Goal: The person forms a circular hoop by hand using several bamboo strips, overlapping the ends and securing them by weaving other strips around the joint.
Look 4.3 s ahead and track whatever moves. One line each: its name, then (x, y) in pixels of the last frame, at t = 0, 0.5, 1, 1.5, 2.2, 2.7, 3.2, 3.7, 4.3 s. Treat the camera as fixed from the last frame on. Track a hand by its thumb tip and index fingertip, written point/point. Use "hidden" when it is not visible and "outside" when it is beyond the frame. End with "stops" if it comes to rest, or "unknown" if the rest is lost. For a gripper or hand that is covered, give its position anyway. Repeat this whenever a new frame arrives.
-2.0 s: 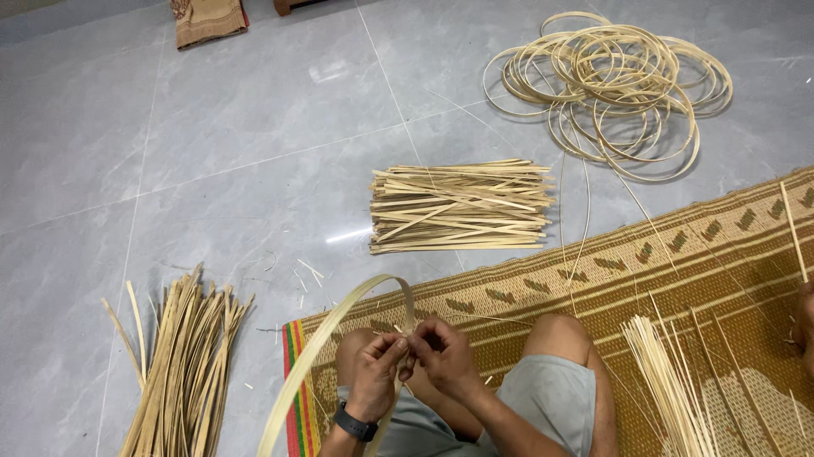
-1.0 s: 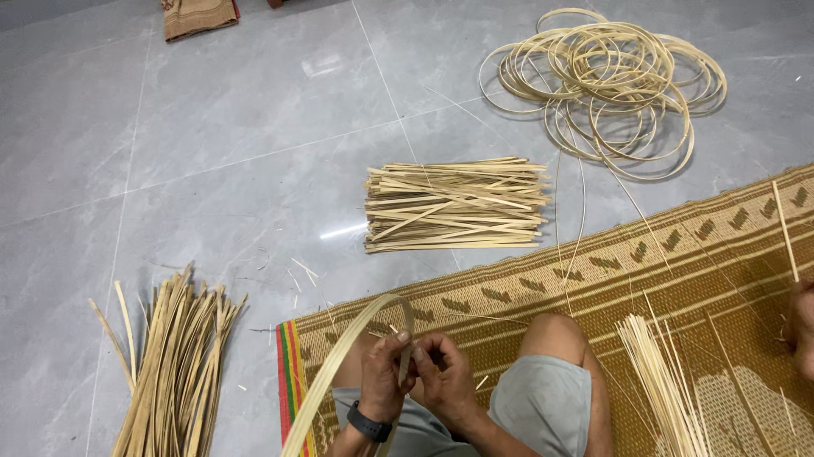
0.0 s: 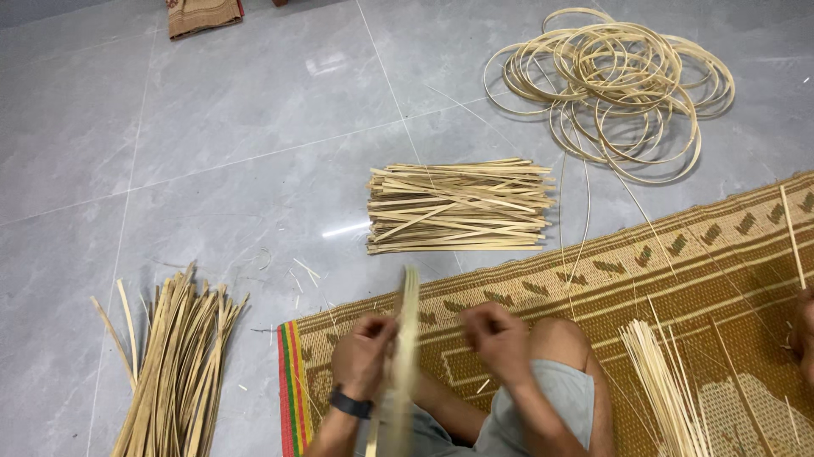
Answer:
bamboo strip hoop: (398, 374) (458, 372) (449, 382) (452, 396) (449, 379) (474, 372) (479, 398) (475, 400) (469, 395)
left hand: (391, 320)/(392, 319) (425, 348)/(425, 339) (402, 336)/(404, 327) (413, 365)/(415, 352) (408, 359)/(411, 351) (404, 336)/(411, 341) (418, 341)/(425, 361) (394, 321)/(406, 362) (393, 333)/(395, 360)
right hand: (472, 318)/(470, 323) (430, 341)/(427, 356) (438, 352)/(432, 376) (426, 359)/(426, 382) (417, 367)/(421, 382) (436, 338)/(433, 326) (423, 351)/(441, 334) (405, 354)/(432, 341) (429, 332)/(462, 323)

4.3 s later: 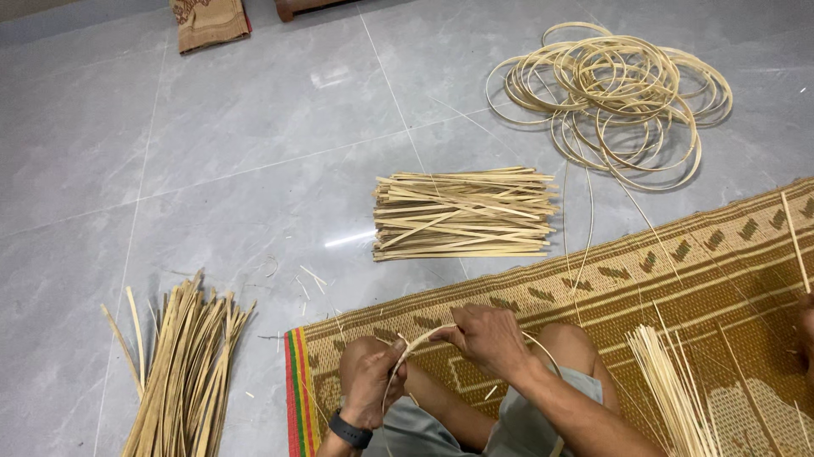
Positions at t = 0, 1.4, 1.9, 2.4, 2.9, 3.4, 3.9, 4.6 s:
bamboo strip hoop: (473, 404) (472, 400) (468, 391) (449, 356) (449, 369) (449, 358) (445, 347) (444, 376)
left hand: (397, 342)/(399, 369) (390, 341)/(391, 368) (383, 335)/(381, 359) (345, 325)/(350, 352) (358, 312)/(362, 334) (375, 284)/(372, 311) (363, 280)/(358, 309) (384, 297)/(369, 330)
right hand: (433, 341)/(465, 332) (480, 324)/(493, 326) (503, 308)/(512, 330) (541, 301)/(524, 323) (529, 298)/(528, 326) (525, 280)/(533, 314) (535, 275)/(539, 309) (499, 297)/(516, 325)

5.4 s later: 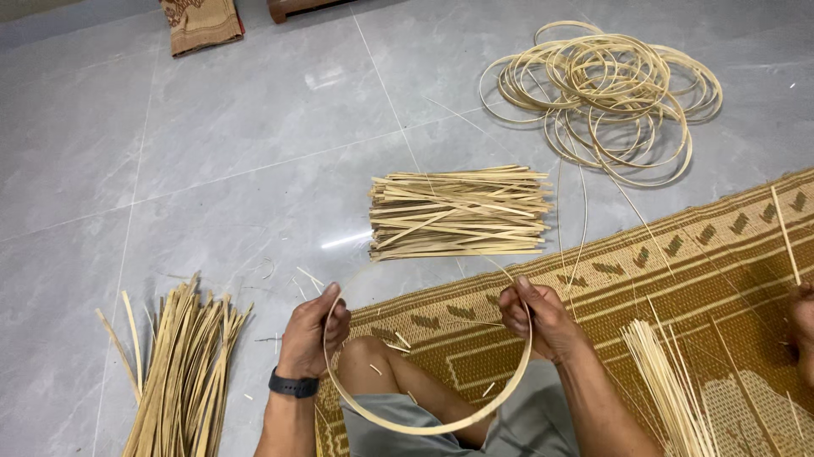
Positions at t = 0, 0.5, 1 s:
bamboo strip hoop: (429, 340) (438, 309) (437, 301)
left hand: (333, 288)/(341, 314) (326, 313)/(339, 341) (327, 321)/(345, 347)
right hand: (521, 280)/(511, 308) (544, 268)/(537, 301) (546, 273)/(529, 298)

